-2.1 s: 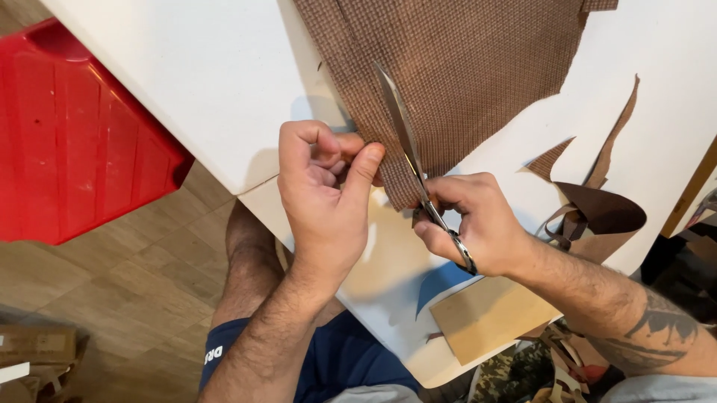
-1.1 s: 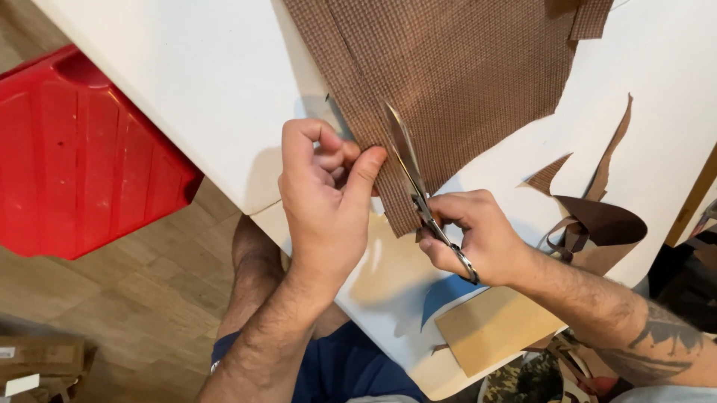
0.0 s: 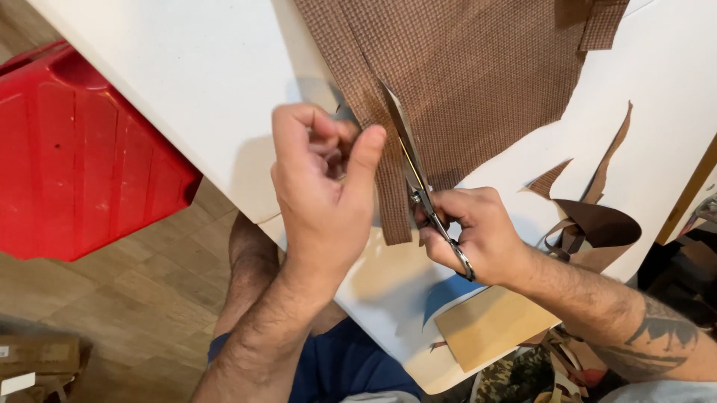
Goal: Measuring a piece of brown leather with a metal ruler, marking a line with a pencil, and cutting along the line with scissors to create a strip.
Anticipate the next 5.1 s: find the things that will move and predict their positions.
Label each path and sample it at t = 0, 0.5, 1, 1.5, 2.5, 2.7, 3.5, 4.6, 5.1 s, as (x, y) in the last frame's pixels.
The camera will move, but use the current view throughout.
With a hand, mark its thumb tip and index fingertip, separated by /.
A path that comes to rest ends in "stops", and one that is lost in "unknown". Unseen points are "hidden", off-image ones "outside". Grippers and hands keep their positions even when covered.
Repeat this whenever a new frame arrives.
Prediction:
metal scissors: (421, 194) (420, 179) (419, 178) (406, 147) (404, 147) (398, 122) (393, 116) (380, 75) (381, 76)
brown textured leather sheet: (454, 81) (448, 63) (448, 46) outside outside outside outside outside outside
left hand: (380, 139)/(337, 145) (369, 127)/(334, 134) (366, 116)/(326, 122) (356, 80)/(307, 86) (332, 26)/(278, 20) (334, 29)/(279, 28) (334, 34)/(286, 48) outside outside
right hand: (428, 230)/(425, 227) (417, 213)/(417, 217) (421, 213)/(418, 211) (413, 193)/(422, 193) (410, 187)/(405, 182) (403, 175)/(402, 165) (404, 164)/(400, 160) (393, 129)/(388, 125) (393, 131)/(387, 125)

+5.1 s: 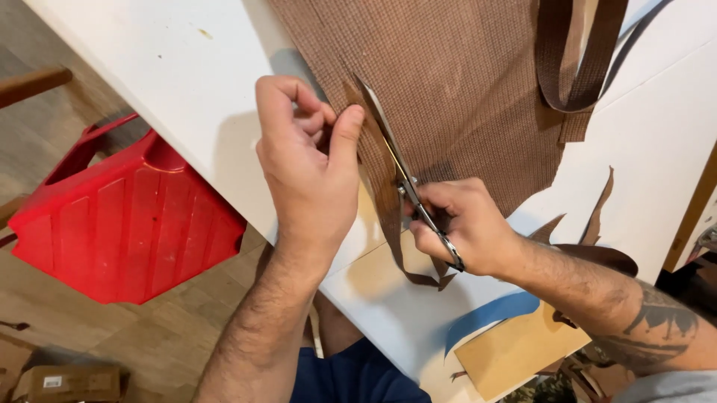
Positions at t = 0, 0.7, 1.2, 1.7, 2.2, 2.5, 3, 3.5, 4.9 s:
metal scissors: (408, 186) (400, 165) (397, 161) (386, 133) (386, 137) (386, 137) (373, 101) (368, 97) (337, 19)
brown textured leather sheet: (439, 98) (436, 88) (433, 76) (431, 68) (431, 62) (427, 48) (426, 25) (427, 16) outside
left hand: (351, 110)/(313, 118) (349, 114)/(314, 126) (311, 68)/(276, 72) (313, 73)/(283, 86) (317, 74)/(286, 85) (298, 29)/(252, 20) (300, 32)/(256, 38) (299, 34)/(258, 44) outside
right hand: (418, 225)/(414, 219) (409, 203)/(408, 201) (406, 204)/(403, 199) (397, 179)/(394, 174) (399, 179)/(396, 181) (393, 178)/(392, 175) (384, 154)/(383, 149) (380, 149)/(376, 147) (350, 86)/(345, 85)

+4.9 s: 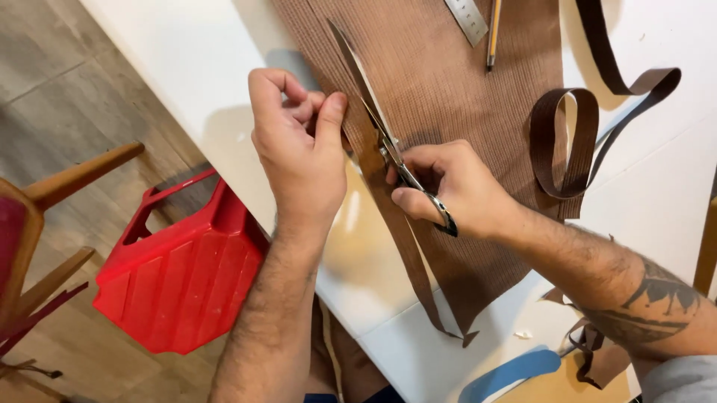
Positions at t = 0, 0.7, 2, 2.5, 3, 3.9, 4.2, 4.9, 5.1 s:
metal scissors: (391, 148) (386, 140) (374, 114) (357, 78) (361, 87) (369, 76) (369, 78) (363, 80) (362, 81)
brown textured leather sheet: (443, 123) (438, 94) (432, 70) (422, 54) (425, 58) (466, 80) (466, 80) outside outside
left hand: (334, 93)/(300, 101) (331, 92)/(305, 103) (307, 42)/(271, 36) (310, 43)/(274, 47) (311, 45)/(276, 48) (263, 61)/(261, 55) (260, 61)/(259, 55) outside outside
right hand: (399, 191)/(395, 189) (387, 184)/(396, 184) (381, 164)/(387, 164) (365, 138)/(367, 139) (365, 133)/(369, 133) (373, 128)/(374, 135) (372, 128)/(369, 132) (361, 125)/(367, 124) (354, 121)/(369, 119)

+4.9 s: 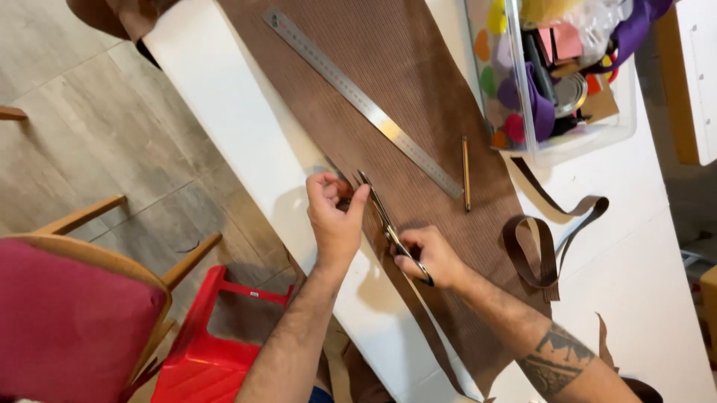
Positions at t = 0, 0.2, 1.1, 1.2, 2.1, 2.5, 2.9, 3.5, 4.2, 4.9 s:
metal scissors: (391, 232) (390, 233) (382, 219) (382, 221) (375, 207) (371, 203) (369, 202) (370, 204) (363, 194) (359, 187)
brown textured leather sheet: (403, 157) (399, 158) (397, 162) (397, 163) (392, 157) (389, 156) (387, 158) (389, 159) (384, 151) (383, 151)
left hand: (362, 188)/(335, 183) (351, 188)/(333, 182) (351, 190)/(330, 192) (351, 189)/(330, 192) (336, 176)/(317, 179) (336, 177)/(316, 183) (336, 175)/(316, 183) (336, 176)/(315, 184) (316, 147)/(298, 154) (317, 150)/(298, 159)
right hand: (391, 258)/(394, 256) (387, 257)/(395, 253) (379, 240)/(387, 238) (379, 242)/(388, 240) (374, 230)/(379, 226) (370, 225)/(373, 220) (368, 225)/(371, 219) (370, 225)/(374, 222) (362, 218)/(366, 212) (355, 205)/(364, 208)

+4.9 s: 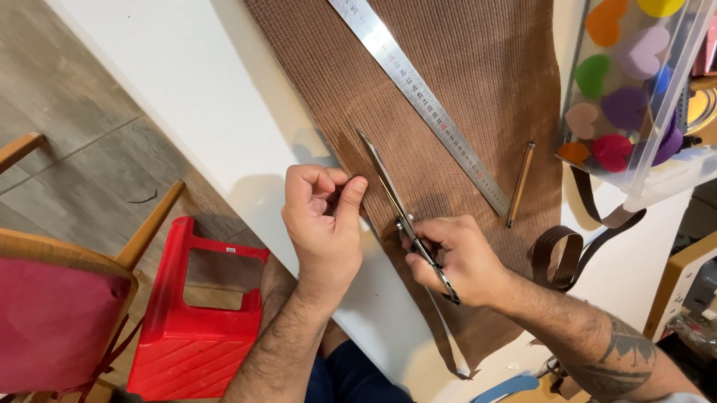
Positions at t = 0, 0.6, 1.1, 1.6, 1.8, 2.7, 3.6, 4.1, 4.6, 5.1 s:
metal scissors: (406, 224) (403, 212) (394, 199) (393, 198) (394, 197) (384, 177) (373, 153) (374, 156) (361, 135) (359, 128)
brown textured leather sheet: (428, 157) (425, 145) (422, 140) (420, 131) (422, 128) (416, 123) (411, 118) (412, 114) (407, 101) (397, 95)
left hand: (355, 174)/(330, 192) (343, 143)/(315, 152) (344, 146)/(314, 157) (337, 131)/(297, 130) (321, 109)/(283, 108) (324, 111)/(286, 122) (315, 110)/(281, 119) (318, 105)/(280, 114) (292, 53)/(247, 62) (290, 54)/(245, 68)
right hand: (402, 252)/(411, 252) (401, 251)/(406, 239) (393, 234)/(399, 228) (392, 232)/(400, 231) (392, 233)/(398, 223) (383, 213)/(394, 214) (375, 198)/(378, 190) (375, 194)/(382, 195) (368, 182)/(367, 174) (364, 174)/(368, 172)

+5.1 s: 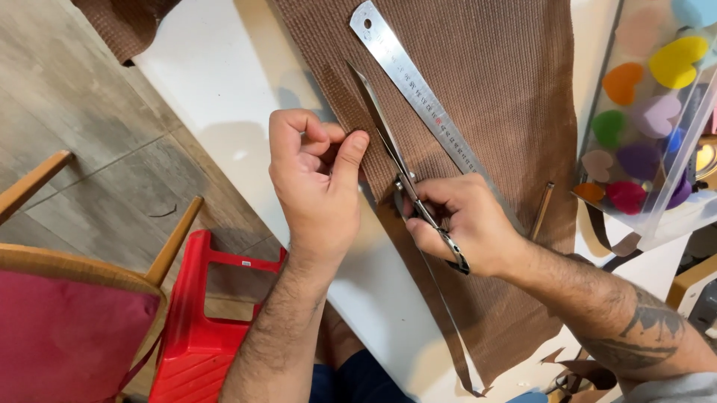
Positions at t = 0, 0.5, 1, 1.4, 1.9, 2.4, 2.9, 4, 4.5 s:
metal scissors: (406, 181) (405, 180) (392, 157) (392, 154) (384, 133) (374, 104) (366, 82) (354, 44) (403, 186)
brown textured leather sheet: (450, 166) (449, 160) (460, 139) (465, 132) (461, 120) (472, 116) (483, 114) (485, 86) (474, 144)
left hand: (357, 127)/(321, 141) (340, 100)/(305, 102) (338, 101)/(304, 106) (339, 101)/(306, 110) (340, 97)/(302, 113) (339, 99)/(305, 117) (340, 103)/(306, 121) (346, 107)/(312, 126) (344, 107)/(313, 131)
right hand: (410, 223)/(412, 220) (412, 222)/(409, 216) (398, 201)/(403, 201) (397, 199)/(396, 195) (382, 178)/(391, 179) (386, 159)/(390, 160) (371, 146)/(377, 152) (365, 109)/(369, 113) (399, 236)/(400, 222)

